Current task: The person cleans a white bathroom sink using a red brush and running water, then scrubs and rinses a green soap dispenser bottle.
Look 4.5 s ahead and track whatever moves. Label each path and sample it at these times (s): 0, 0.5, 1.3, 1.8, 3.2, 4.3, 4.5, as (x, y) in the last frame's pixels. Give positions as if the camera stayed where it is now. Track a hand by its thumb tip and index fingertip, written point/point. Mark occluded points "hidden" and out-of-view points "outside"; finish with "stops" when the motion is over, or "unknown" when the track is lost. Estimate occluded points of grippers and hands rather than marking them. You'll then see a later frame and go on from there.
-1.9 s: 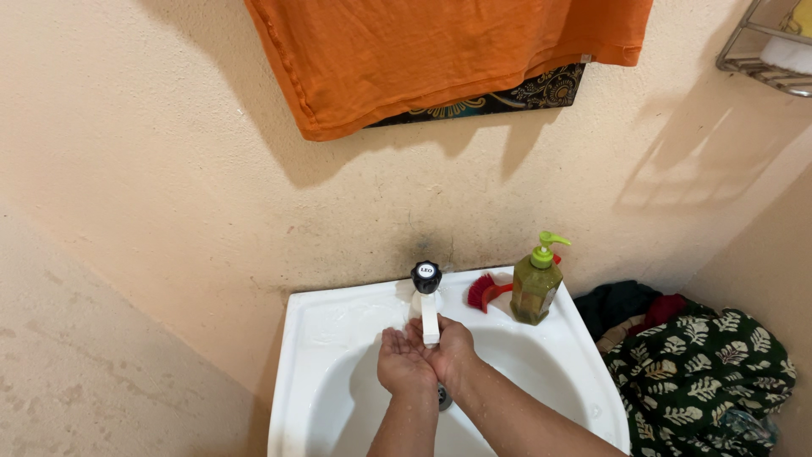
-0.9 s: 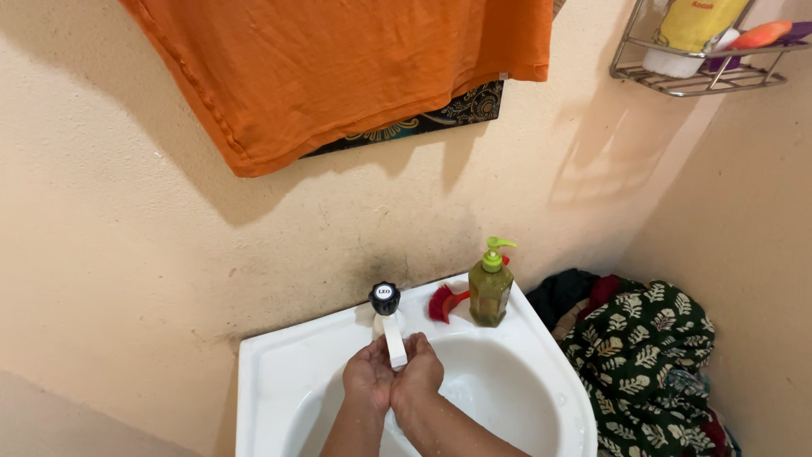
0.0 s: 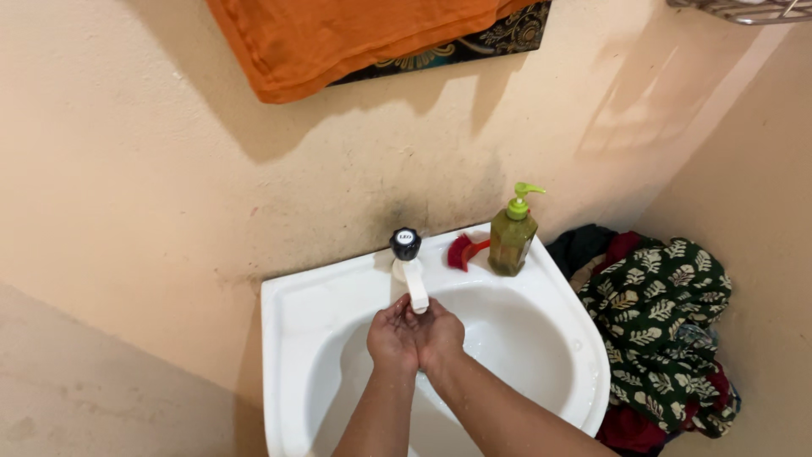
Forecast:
left hand: (391, 311)/(405, 299) (306, 371)/(318, 351) (519, 324)/(523, 330) (422, 297)/(427, 296) (364, 207)/(371, 209) (402, 313)/(412, 307) (401, 330)/(415, 317)
right hand: (434, 305)/(422, 299) (347, 344)/(333, 345) (560, 325)/(558, 335) (462, 290)/(447, 292) (409, 202)/(402, 203) (441, 298)/(429, 299) (435, 314)/(425, 316)

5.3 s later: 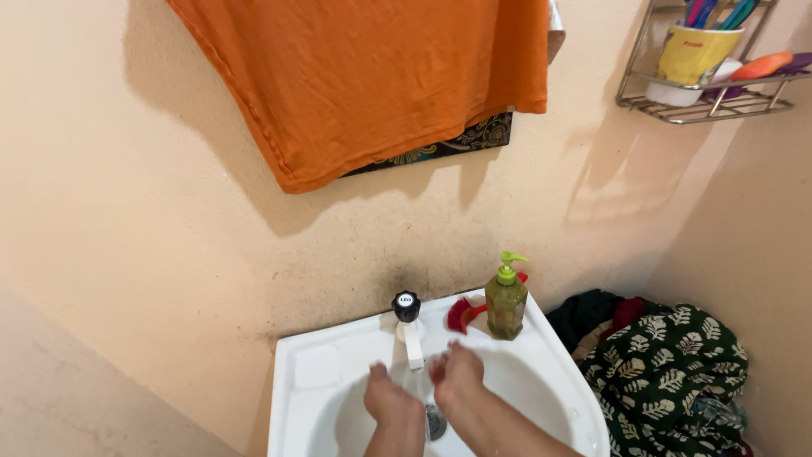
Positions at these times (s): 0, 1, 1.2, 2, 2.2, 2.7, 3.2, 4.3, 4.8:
left hand: (377, 367)/(387, 361) (365, 373)/(376, 359) (366, 373)/(377, 358) (370, 381)/(380, 368) (375, 403)/(389, 390) (341, 357)/(348, 350) (334, 395)/(346, 390) (398, 373)/(409, 365) (392, 387)/(404, 375)
right hand: (454, 339)/(447, 345) (419, 351)/(402, 348) (418, 353)/(400, 348) (418, 366)/(406, 359) (421, 387)/(415, 386) (378, 348)/(361, 347) (379, 386)/(366, 387) (438, 371)/(427, 365) (433, 373)/(420, 373)

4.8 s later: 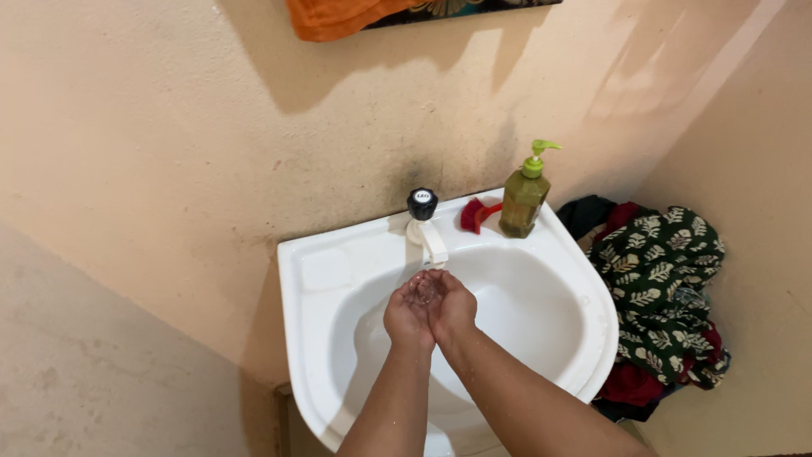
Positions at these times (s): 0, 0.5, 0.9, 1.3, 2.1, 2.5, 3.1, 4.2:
left hand: (406, 288)/(417, 277) (305, 337)/(320, 317) (343, 369)/(361, 347) (453, 367)/(464, 348) (451, 298)/(457, 293) (403, 297)/(413, 279) (408, 287)/(420, 270) (535, 236)/(541, 226)
right hand: (447, 273)/(435, 273) (351, 311)/(338, 317) (390, 345)/(376, 350) (493, 356)/(476, 354) (484, 285)/(471, 286) (436, 271)/(425, 274) (443, 264)/(432, 266) (564, 232)/(553, 231)

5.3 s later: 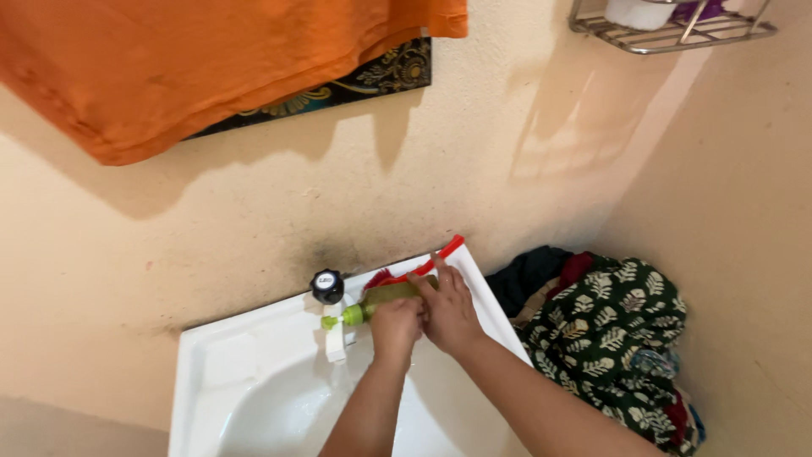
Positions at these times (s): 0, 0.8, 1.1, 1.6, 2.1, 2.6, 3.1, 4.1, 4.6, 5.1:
green soap dispenser bottle: (382, 301) (389, 388) (372, 382) (251, 373) (215, 331) (203, 337) stops
red scrub brush: (410, 273) (410, 273) (410, 273) (410, 273) (410, 273) (406, 317) (373, 413) (343, 423) stops
left hand: (418, 298)/(426, 305) (375, 360)/(370, 363) (366, 367)/(357, 354) (266, 369)/(258, 345) (226, 313)/(185, 294) (353, 341)/(363, 332) (334, 370)/(353, 367) (390, 336)/(392, 340) (341, 340)/(354, 335) (328, 339)/(335, 334)
right hand: (425, 316)/(414, 271) (427, 398)/(425, 366) (405, 415)/(406, 362) (354, 351)/(339, 346) (370, 329)/(355, 322) (430, 334)/(430, 330) (373, 390)/(382, 381) (476, 418)/(467, 416) (364, 329)/(353, 335) (360, 328)/(344, 331)

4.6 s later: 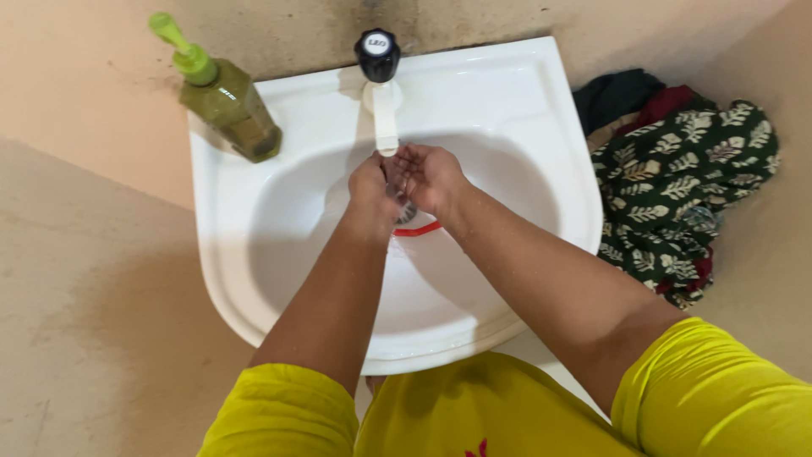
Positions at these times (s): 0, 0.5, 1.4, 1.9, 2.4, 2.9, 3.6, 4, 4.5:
red scrub brush: (409, 232) (409, 232) (409, 232) (409, 232) (409, 232) (409, 232) (409, 232) (409, 232) (391, 232)
left hand: (376, 159)/(391, 157) (368, 152)/(377, 147) (515, 184)/(531, 180) (381, 188)/(397, 173) (354, 166)/(374, 150) (378, 253)/(395, 242) (258, 183)/(267, 174) (359, 170)/(381, 174) (408, 185)/(407, 187)
right hand: (408, 150)/(394, 154) (406, 146)/(389, 146) (563, 190)/(544, 180) (437, 168)/(422, 170) (397, 150)/(381, 152) (421, 238)/(409, 244) (333, 174)/(316, 174) (414, 156)/(403, 152) (422, 242)/(423, 230)

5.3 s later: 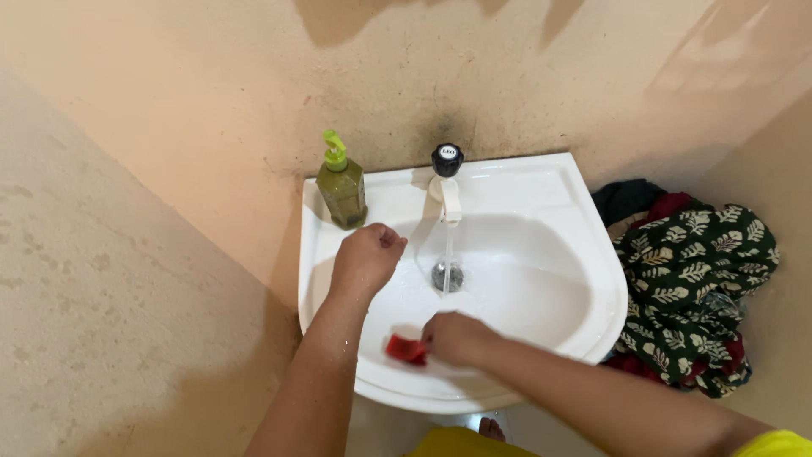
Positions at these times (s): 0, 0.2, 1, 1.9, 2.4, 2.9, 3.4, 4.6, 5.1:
red scrub brush: (420, 352) (418, 343) (393, 363) (389, 402) (491, 389) (399, 358) (447, 341) (466, 275) (485, 261)
left hand: (402, 242)/(393, 245) (404, 241)/(395, 244) (396, 232)/(388, 236) (425, 247)/(423, 247) (441, 255)/(441, 257) (420, 252)/(421, 252) (432, 243)/(431, 244) (414, 265)/(413, 263) (408, 256)/(408, 255)
right hand: (431, 342)/(433, 342) (430, 335)/(432, 335) (424, 365)/(424, 366) (437, 426)/(421, 397) (516, 409)/(498, 376) (444, 349)/(442, 346) (457, 346)/(460, 346) (454, 301)/(468, 293) (487, 288)/(478, 280)

